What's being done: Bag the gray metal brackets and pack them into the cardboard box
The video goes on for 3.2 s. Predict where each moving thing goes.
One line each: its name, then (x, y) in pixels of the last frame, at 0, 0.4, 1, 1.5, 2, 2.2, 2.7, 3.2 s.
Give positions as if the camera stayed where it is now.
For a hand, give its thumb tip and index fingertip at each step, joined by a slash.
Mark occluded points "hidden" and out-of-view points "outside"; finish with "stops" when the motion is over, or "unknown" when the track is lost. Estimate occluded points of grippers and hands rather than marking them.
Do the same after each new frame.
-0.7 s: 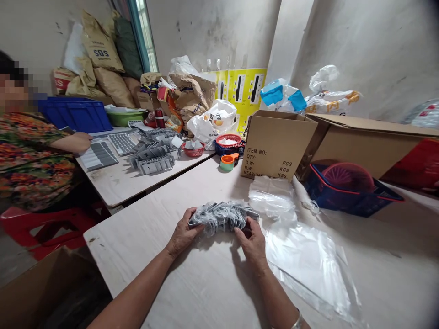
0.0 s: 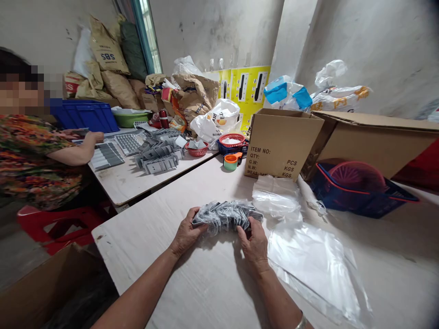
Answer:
right hand: (242, 226)/(247, 217) (239, 226)/(248, 216) (231, 228)/(248, 215) (230, 229)/(248, 215) (228, 225)/(243, 224) (225, 226)/(243, 223) stops

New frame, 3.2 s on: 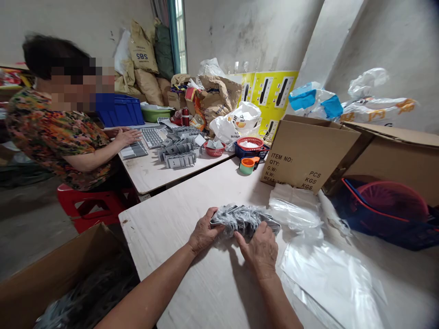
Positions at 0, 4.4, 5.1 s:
bundle of bagged gray brackets: (243, 218) (232, 208) (233, 215)
left hand: (224, 227)/(221, 212) (262, 221)/(262, 206) (304, 271)/(306, 274)

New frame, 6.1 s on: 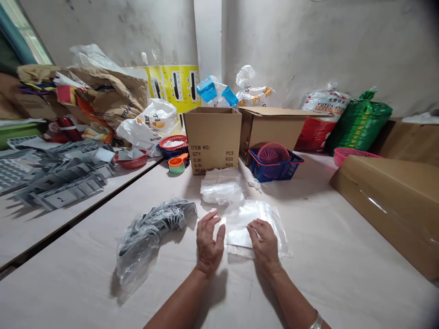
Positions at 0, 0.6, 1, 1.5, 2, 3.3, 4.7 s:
left hand: (222, 227)/(221, 221) (232, 231)/(227, 234) (226, 226)/(221, 237) (231, 230)/(226, 243) (231, 232)/(223, 247) (222, 237)/(228, 235) (226, 235)/(237, 222)
right hand: (252, 227)/(248, 226) (247, 235)/(244, 234) (239, 242)/(240, 234) (244, 237)/(243, 240) (245, 233)/(246, 239) (262, 228)/(260, 223) (246, 235)/(242, 221)

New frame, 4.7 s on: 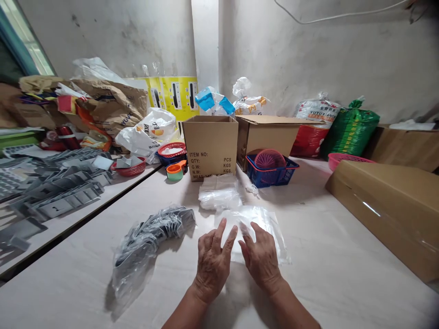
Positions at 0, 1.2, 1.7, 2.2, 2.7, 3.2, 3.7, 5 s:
gray metal bracket: hidden outside outside (79, 263) (215, 288) (210, 265) (212, 249) (228, 256)
clear plastic bag: (239, 232) hidden hidden (218, 248) (220, 251) (222, 239) (220, 234) (224, 245)
left hand: (225, 242)/(235, 228) (85, 236)/(81, 231) (13, 241)/(9, 250) unknown

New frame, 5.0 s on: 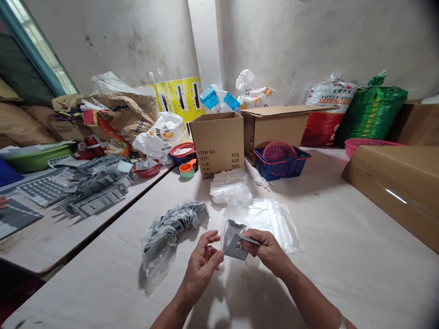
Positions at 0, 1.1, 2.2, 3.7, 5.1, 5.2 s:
gray metal bracket: (238, 240) (239, 259) (228, 248) (230, 255) (226, 258) (225, 257)
clear plastic bag: (235, 233) (239, 256) (229, 250) (233, 255) (228, 255) (227, 254)
left hand: (222, 251)/(218, 235) (226, 265)/(225, 250) (222, 248)/(227, 248) (215, 254)/(217, 254) (222, 259)/(225, 241) (223, 259)/(230, 245)
right hand: (243, 242)/(241, 248) (242, 249)/(242, 256) (243, 252)/(239, 243) (245, 243)/(239, 241) (239, 276)/(228, 274) (239, 275)/(230, 275)

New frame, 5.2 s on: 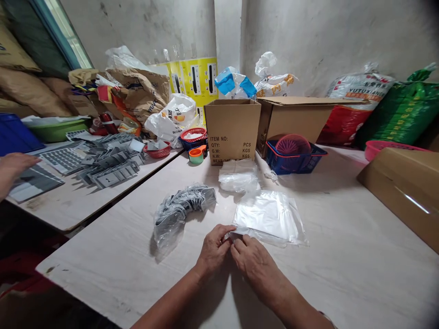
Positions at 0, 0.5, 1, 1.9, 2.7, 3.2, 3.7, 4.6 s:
bundle of bagged gray brackets: (179, 205) (179, 205) (179, 205) (179, 205) (186, 206) (186, 206) (189, 205) hidden
gray metal bracket: (233, 238) (230, 243) (239, 244) (230, 239) (213, 197) (211, 194) (214, 197) hidden
clear plastic bag: (233, 236) (230, 241) (237, 240) (229, 238) (213, 196) (211, 192) (214, 196) hidden
left hand: (229, 240)/(237, 229) (229, 256)/(237, 232) (234, 241)/(237, 237) (230, 247)/(231, 229) (201, 190)/(199, 191) (203, 193)/(200, 192) (203, 191)/(198, 182) unknown
right hand: (244, 256)/(234, 255) (237, 252)/(231, 250) (250, 240)/(240, 236) (242, 241)/(240, 244) (206, 210)/(211, 200) (200, 214)/(207, 197) (211, 217)/(212, 200) unknown

